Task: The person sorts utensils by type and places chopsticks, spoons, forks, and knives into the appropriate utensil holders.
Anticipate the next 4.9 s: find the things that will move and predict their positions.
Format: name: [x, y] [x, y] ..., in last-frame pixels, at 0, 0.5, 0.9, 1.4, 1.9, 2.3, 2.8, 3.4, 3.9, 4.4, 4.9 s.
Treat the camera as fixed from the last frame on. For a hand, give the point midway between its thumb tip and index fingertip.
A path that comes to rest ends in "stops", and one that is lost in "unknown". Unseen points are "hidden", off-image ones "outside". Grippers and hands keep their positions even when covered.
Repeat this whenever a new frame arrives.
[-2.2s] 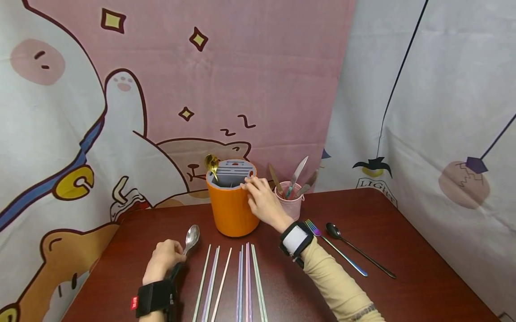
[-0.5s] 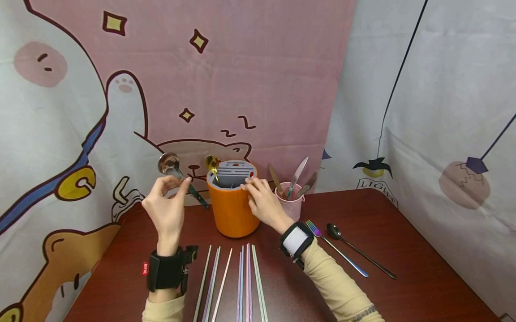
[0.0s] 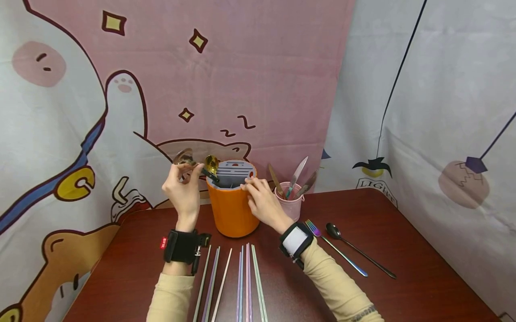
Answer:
silver spoon with dark green handle: [199, 169] [212, 178] [213, 178] [213, 178] [215, 178] hidden hidden hidden hidden hidden hidden
silver spoon with black patterned handle: hidden hidden hidden hidden hidden hidden hidden [314, 252] [314, 253] [315, 253] [306, 243]
left hand: [194, 165] [208, 175] [212, 182] [211, 183] [211, 184] [212, 190] [229, 215] [236, 226] [241, 228] [244, 230] [251, 233]
right hand: [242, 193] [243, 193] [243, 193] [243, 193] [243, 193] [243, 193] [244, 193] [287, 214] [316, 256] [321, 261] [308, 248]

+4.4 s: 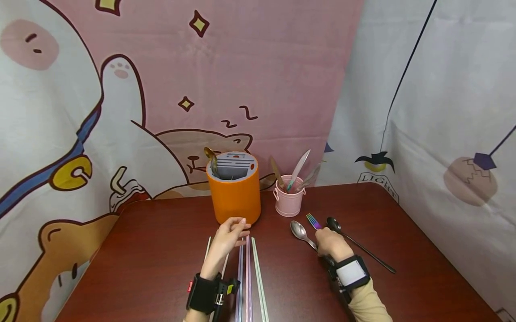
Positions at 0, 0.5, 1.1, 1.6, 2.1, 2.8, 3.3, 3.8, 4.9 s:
silver spoon with black patterned handle: [315, 247] [307, 237] [281, 229] [276, 234] [267, 230] [252, 219] [208, 169] [218, 165] [216, 172]
left hand: [244, 223] [251, 226] [272, 230] [271, 228] [263, 225] [248, 215] [208, 166] [215, 160] [211, 169]
right hand: [321, 255] [308, 242] [284, 238] [280, 242] [312, 234] [338, 249] stops

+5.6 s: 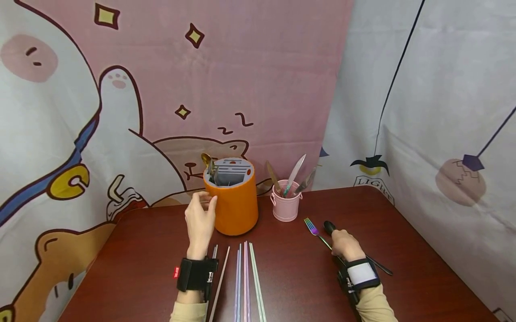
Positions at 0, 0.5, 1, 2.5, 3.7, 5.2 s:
iridescent rainbow fork: [330, 247] [325, 247] [320, 239] [280, 231] [226, 201] [214, 177]
left hand: [209, 197] [228, 217] [261, 231] [278, 225] [224, 199] [209, 176]
right hand: [335, 254] [330, 256] [327, 246] [326, 234] [357, 256] [356, 256]

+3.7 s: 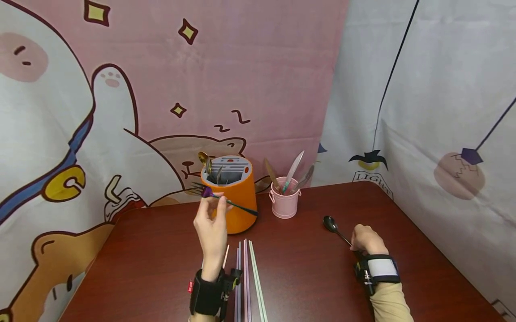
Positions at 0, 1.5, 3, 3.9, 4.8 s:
iridescent rainbow fork: [224, 199] [212, 175] hidden hidden hidden
long black spoon: [353, 246] [353, 246] [352, 246] [342, 234] [296, 225]
left hand: [222, 198] [207, 175] [221, 212] [240, 218] [269, 221]
right hand: [356, 251] [356, 251] [355, 251] [346, 239] [299, 232]

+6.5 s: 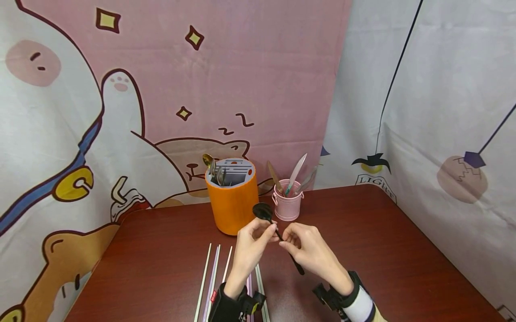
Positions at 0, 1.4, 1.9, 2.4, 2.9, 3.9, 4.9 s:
long black spoon: [280, 238] [190, 183] [194, 174] [205, 175] [216, 179] stops
pale green chopstick: [262, 284] [262, 284] [262, 284] [262, 284] [261, 283] [264, 282] [276, 230]
left hand: [275, 229] [181, 177] [183, 167] [198, 171] [211, 180] [211, 184] [211, 184]
right hand: [282, 245] [266, 262] [263, 285] [262, 294] [264, 293] [266, 292] [273, 239]

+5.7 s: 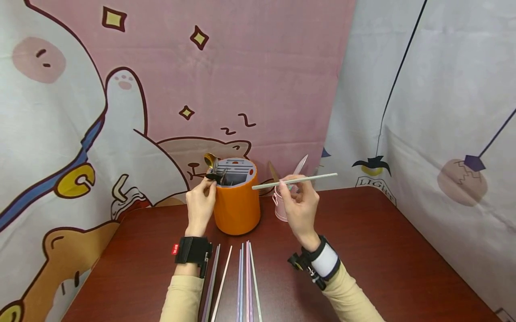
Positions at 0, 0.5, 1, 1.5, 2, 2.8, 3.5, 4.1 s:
pale green chopstick: [294, 181] [263, 163] [251, 164] [246, 172] stops
right hand: [282, 182] [257, 166] [246, 168] [246, 172] [254, 182] [252, 238] [255, 279] [254, 277]

